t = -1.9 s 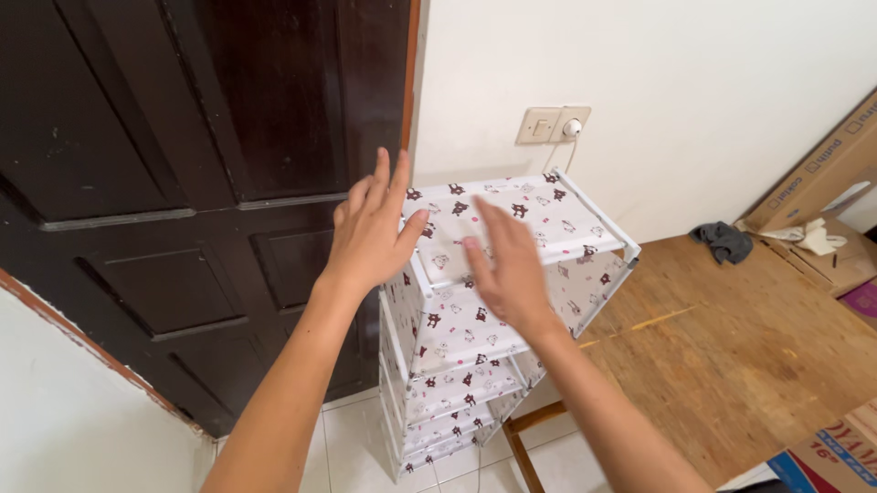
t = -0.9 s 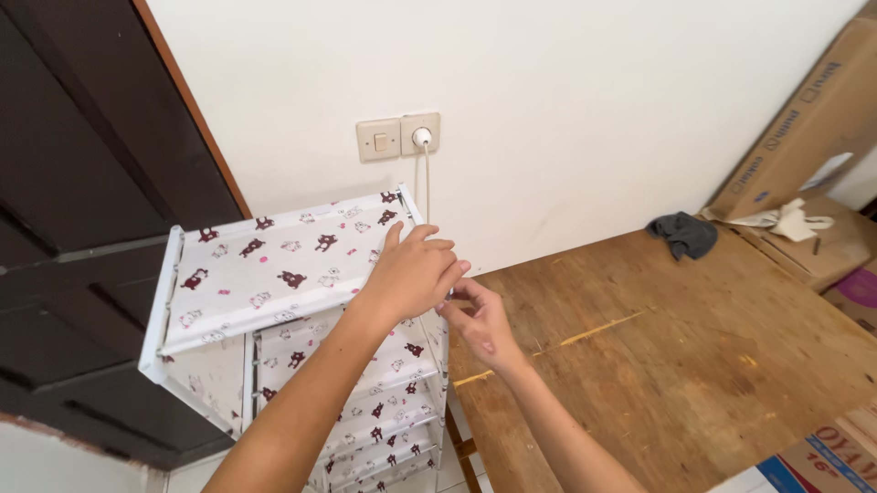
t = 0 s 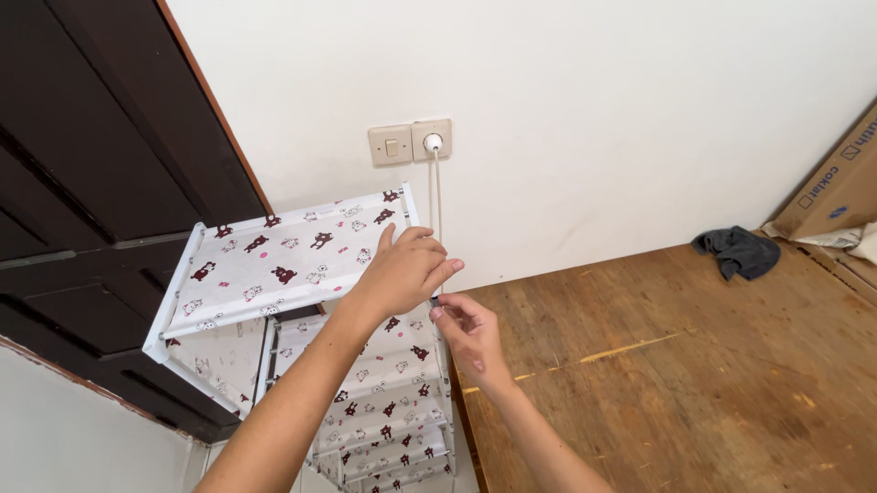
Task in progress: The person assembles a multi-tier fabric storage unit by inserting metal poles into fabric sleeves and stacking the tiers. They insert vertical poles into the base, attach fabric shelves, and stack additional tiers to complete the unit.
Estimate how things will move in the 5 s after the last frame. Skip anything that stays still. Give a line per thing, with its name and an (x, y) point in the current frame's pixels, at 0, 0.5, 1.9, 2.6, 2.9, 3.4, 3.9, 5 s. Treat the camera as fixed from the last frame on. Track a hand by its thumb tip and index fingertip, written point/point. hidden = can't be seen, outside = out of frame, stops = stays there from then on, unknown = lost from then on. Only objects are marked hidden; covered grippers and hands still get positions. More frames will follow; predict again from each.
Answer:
white patterned fabric shelf rack: (329, 340) (333, 340) (319, 344) (310, 351) (304, 357) (303, 358) (301, 361) (313, 363)
left hand: (457, 266)/(440, 276) (461, 267)/(443, 276) (418, 282)/(398, 248) (426, 220)/(414, 218) (419, 217)/(412, 213) (421, 219)/(414, 212) (420, 220)/(413, 211) (426, 212)/(414, 222)
right hand: (434, 312)/(433, 303) (434, 308)/(431, 301) (426, 235)/(420, 236) (422, 228)/(414, 221) (419, 230)/(410, 231) stops

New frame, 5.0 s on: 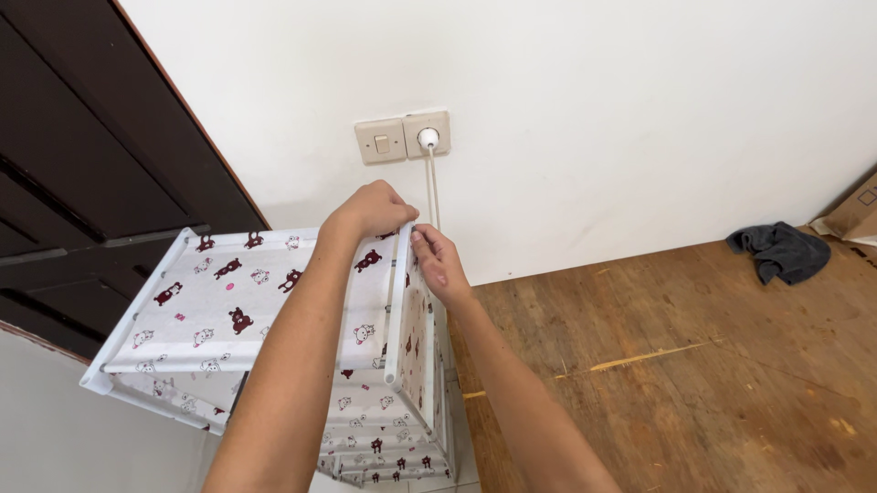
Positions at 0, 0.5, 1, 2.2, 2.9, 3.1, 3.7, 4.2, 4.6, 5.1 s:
white patterned fabric shelf rack: (302, 363) (309, 363) (308, 354) (302, 361) (295, 365) (293, 366) (312, 357) (305, 354) (321, 344) (308, 368)
left hand: (413, 215)/(402, 224) (413, 217)/(406, 220) (417, 184)/(405, 205) (403, 192)/(404, 206) (401, 225)/(406, 243) (401, 226)/(405, 245) (389, 235)/(376, 218) (170, 272)/(151, 271) (160, 289)/(163, 292) (147, 312)/(165, 290)
right hand: (413, 233)/(403, 235) (414, 233)/(403, 235) (425, 236)/(412, 233) (416, 206)/(409, 215) (403, 208)/(403, 231) (403, 210)/(403, 233) (412, 204)/(416, 222) (398, 222)/(415, 209) (396, 207)/(412, 197) (420, 209)/(433, 207)

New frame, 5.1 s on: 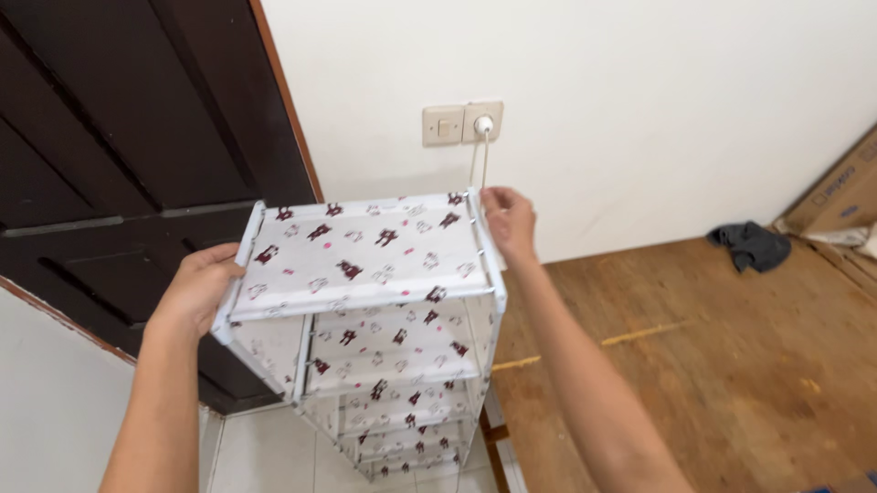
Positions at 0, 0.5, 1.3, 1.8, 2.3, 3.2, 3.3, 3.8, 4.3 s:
white patterned fabric shelf rack: (377, 326) (374, 345) (387, 351) (386, 358) (375, 357) stops
left hand: (242, 267)/(252, 251) (235, 292)/(250, 267) (231, 300)/(238, 285) (227, 310)/(255, 300) (232, 315)/(249, 295) (212, 352)/(228, 328) (202, 358)/(225, 333) (166, 378)/(216, 340) (158, 388)/(214, 342)
right hand: (483, 186)/(489, 188) (513, 271)/(509, 256) (513, 253)/(502, 249) (512, 268)/(494, 282) (506, 277)/(490, 270) (508, 318)/(507, 299) (508, 319)/(508, 300) (511, 320)/(509, 299) (517, 313)/(513, 291)

